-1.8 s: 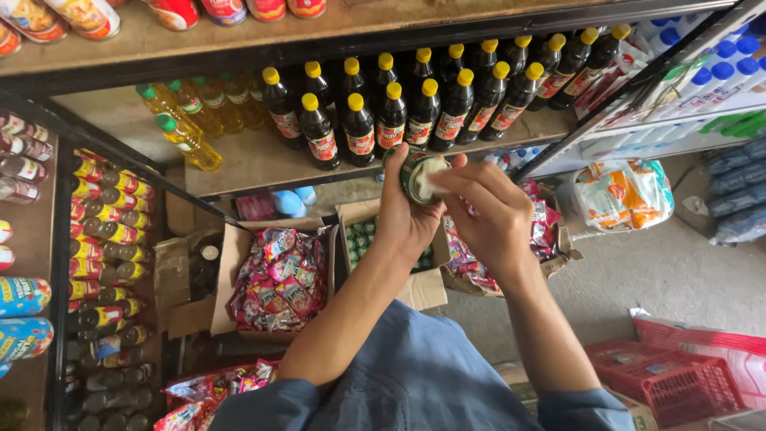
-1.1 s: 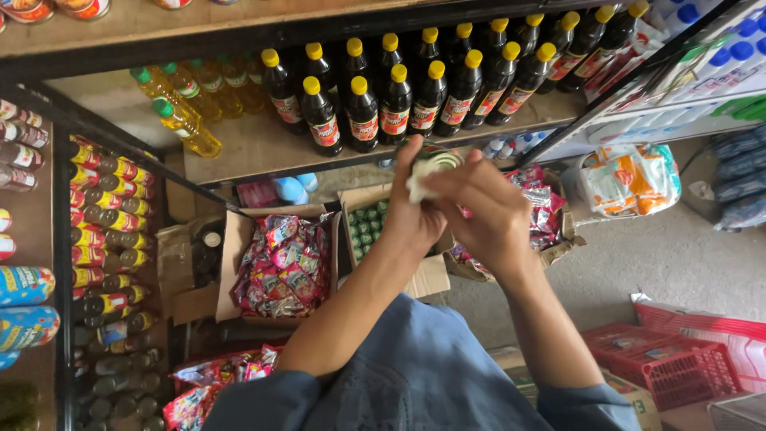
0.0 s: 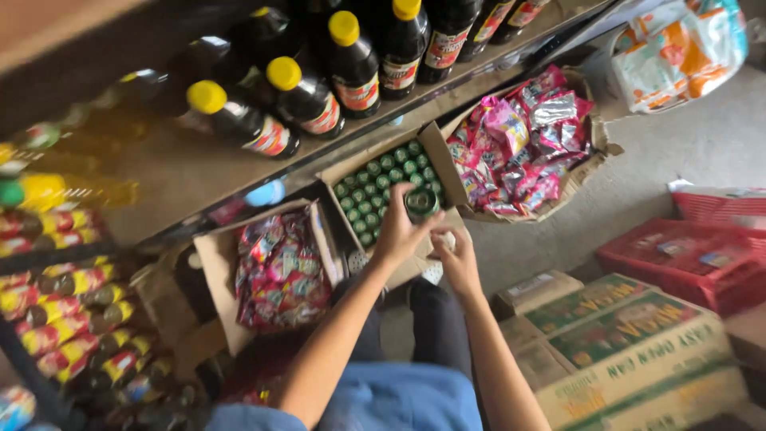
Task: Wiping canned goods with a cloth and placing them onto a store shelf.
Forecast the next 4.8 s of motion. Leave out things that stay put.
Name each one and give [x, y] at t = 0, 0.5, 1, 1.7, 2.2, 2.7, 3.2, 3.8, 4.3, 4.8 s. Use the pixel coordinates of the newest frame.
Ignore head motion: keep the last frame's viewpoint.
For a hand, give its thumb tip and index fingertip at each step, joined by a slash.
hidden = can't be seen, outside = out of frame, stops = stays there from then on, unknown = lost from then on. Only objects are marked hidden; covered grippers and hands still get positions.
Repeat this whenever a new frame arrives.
green sardine can: [420, 204] [409, 197] [401, 189] [410, 177] hidden hidden hidden hidden hidden hidden
small white cloth: [448, 241] [417, 216] [401, 206] [416, 185] [461, 131] outside outside outside outside [503, 112]
left hand: [444, 214]/[413, 183] [413, 209]/[407, 188] [395, 199]/[397, 184] [406, 180]/[408, 170] [391, 143]/[397, 128] outside unknown
right hand: [433, 236]/[432, 231] [410, 211]/[409, 208] [399, 196]/[400, 197] [410, 183]/[406, 183] [442, 137]/[445, 106] outside outside outside outside [507, 119]/[484, 84]

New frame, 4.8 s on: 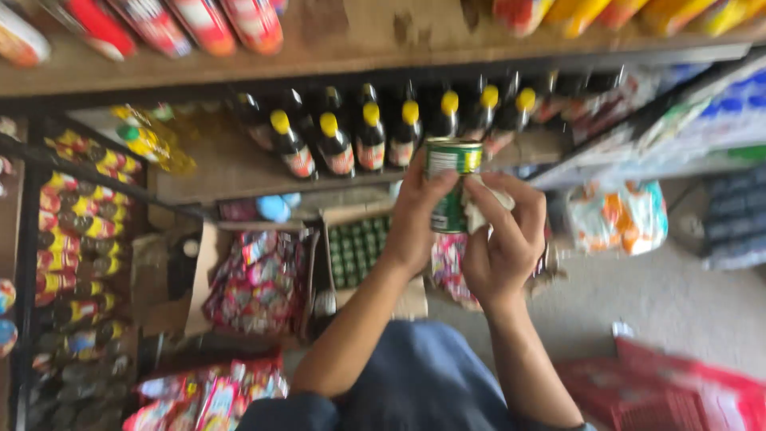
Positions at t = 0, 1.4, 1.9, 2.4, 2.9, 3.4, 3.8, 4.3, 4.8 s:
green sardine can: [452, 183] [446, 202] [439, 209] [445, 205] [462, 225] [460, 220] [475, 237] [461, 224] [450, 208]
small white cloth: [483, 206] [469, 217] [471, 221] [455, 234] [493, 198] [483, 220] [501, 209] [461, 223] [450, 250]
left hand: [457, 164]/[452, 140] [430, 201]/[442, 185] [430, 192]/[443, 175] [427, 187]/[441, 176] [445, 196]/[463, 184] [443, 190]/[458, 188] [469, 200]/[482, 187] [445, 194]/[464, 184] [441, 184]/[456, 178]
right hand: [486, 213]/[473, 179] [432, 321]/[443, 238] [475, 263]/[461, 246] [443, 302]/[454, 230] [498, 242]/[485, 220] [493, 244]/[473, 224] [511, 217]/[487, 215] [483, 229]/[456, 239] [476, 251]/[455, 255]

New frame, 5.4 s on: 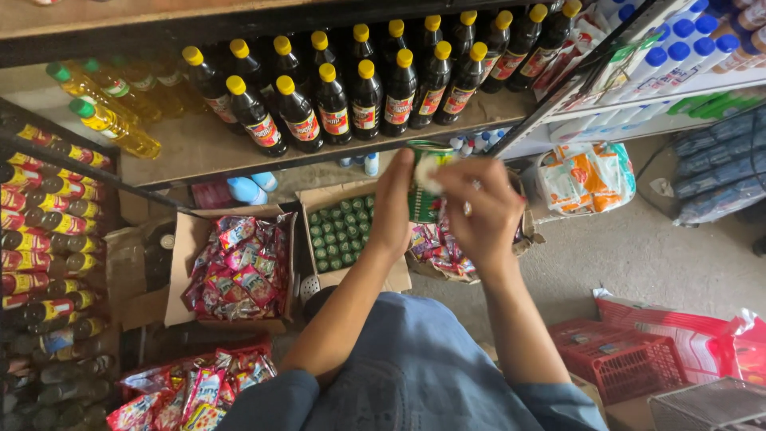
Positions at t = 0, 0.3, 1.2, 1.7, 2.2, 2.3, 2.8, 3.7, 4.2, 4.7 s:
green sardine can: [427, 183] [410, 155] [429, 162] [426, 175] [434, 183] [425, 179] [412, 169] [413, 159] [400, 158] [421, 158]
small white cloth: [429, 172] [404, 192] [425, 192] [425, 164] [442, 138] [430, 156] [413, 181] [413, 187] [400, 201] [421, 195]
left hand: [410, 156]/[429, 142] [395, 132]/[428, 132] [416, 144]/[429, 143] [416, 147]/[430, 141] [419, 150]/[438, 138] [409, 147]/[433, 137] [401, 150]/[422, 139] [393, 141]/[422, 139] [383, 139]/[407, 140] [416, 138]/[421, 132]
right hand: [451, 179]/[426, 182] [427, 189]/[408, 192] [447, 191]/[429, 188] [444, 170]/[428, 169] [457, 154]/[440, 150] [444, 171]/[429, 167] [433, 190]/[416, 186] [428, 190]/[414, 186] [417, 201]/[405, 197] [435, 193]/[426, 190]

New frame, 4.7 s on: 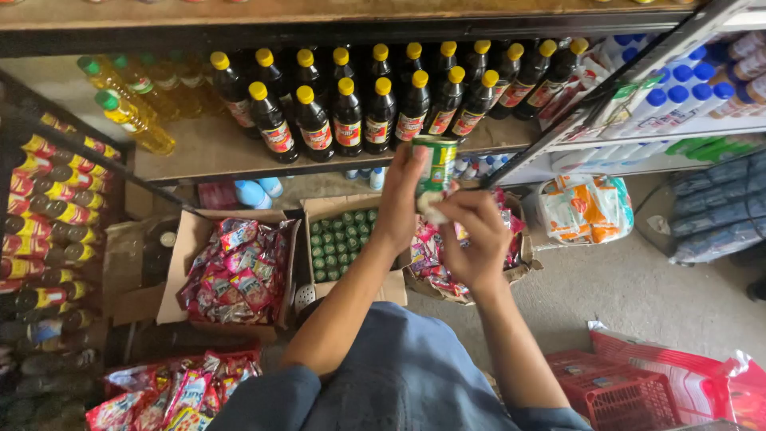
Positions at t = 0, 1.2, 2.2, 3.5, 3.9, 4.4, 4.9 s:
green sardine can: [433, 171] [443, 188] [422, 168] [430, 176] [438, 190] [426, 181] [428, 178]
small white cloth: [431, 207] [458, 164] [422, 204] [431, 194] [438, 183] [427, 193] [428, 204]
left hand: [431, 151]/[435, 146] [440, 162]/[461, 150] [401, 143]/[434, 144] [421, 159]/[440, 153] [428, 160]/[452, 156] [414, 158]/[431, 148] [413, 162]/[429, 156]
right hand: [444, 206]/[437, 202] [465, 175]/[455, 171] [440, 206]/[428, 202] [447, 201]/[431, 197] [454, 192]/[436, 185] [439, 199]/[427, 194] [439, 207]/[429, 201]

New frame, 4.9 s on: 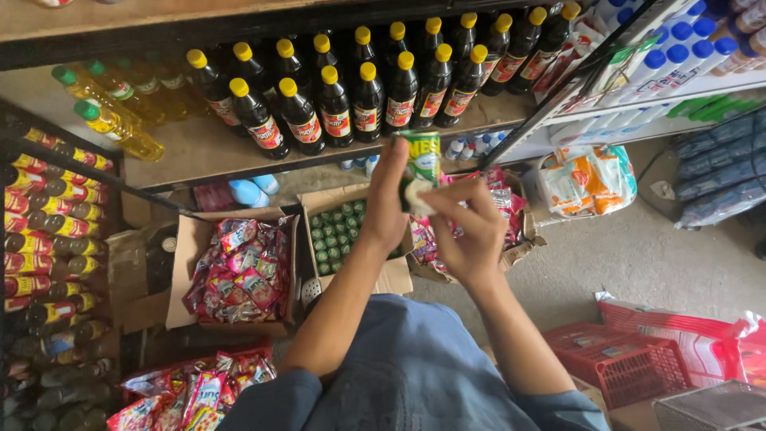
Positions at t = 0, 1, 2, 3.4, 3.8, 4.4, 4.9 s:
green sardine can: [419, 169] [405, 170] [441, 173] [434, 180] stops
small white cloth: [419, 196] [411, 203] [469, 161] [440, 164] [438, 173] [444, 172] [437, 175]
left hand: [402, 154]/[418, 145] [397, 147]/[410, 140] [467, 196]/[458, 138] [447, 188]/[448, 153] [447, 187]/[452, 155] [445, 191]/[447, 156] [447, 183]/[445, 153]
right hand: [431, 198]/[419, 194] [422, 202]/[415, 198] [473, 174]/[470, 165] [450, 177]/[442, 170] [449, 174]/[445, 173] [453, 172]/[446, 169] [446, 178]/[432, 182]

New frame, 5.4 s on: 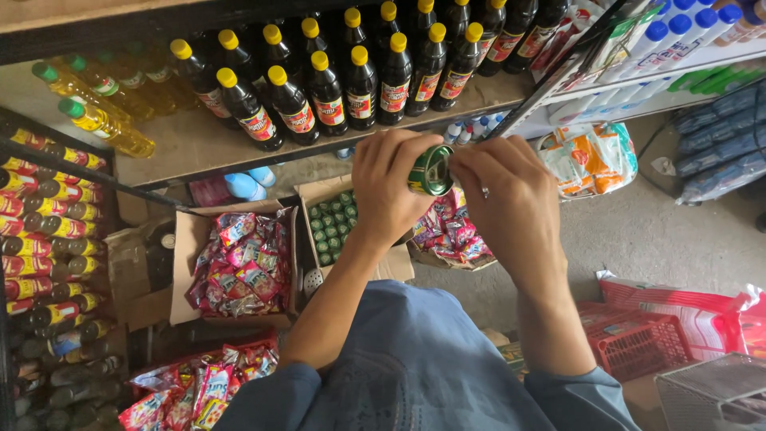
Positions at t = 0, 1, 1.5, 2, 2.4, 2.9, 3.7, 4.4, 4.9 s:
green sardine can: [431, 171] [426, 170] [429, 172] [425, 172] [425, 168] [416, 166] [415, 173] stops
small white cloth: [455, 168] [427, 179] [438, 158] [436, 171] [464, 202] [464, 194] [464, 197] [423, 170] [427, 164]
left hand: [440, 166]/[440, 137] [436, 175]/[438, 141] [440, 169]/[443, 141] [440, 170]/[442, 143] [443, 167]/[441, 138] [437, 160]/[431, 132] [434, 169]/[429, 143] [434, 177]/[429, 145] [435, 182]/[430, 143]
right hand: [454, 161]/[454, 161] [427, 180]/[424, 184] [438, 161]/[433, 163] [432, 167]/[430, 169] [429, 168]/[427, 171] [432, 163]/[430, 166] [434, 171]/[434, 175] [430, 174]/[428, 175] [433, 158]/[431, 162]

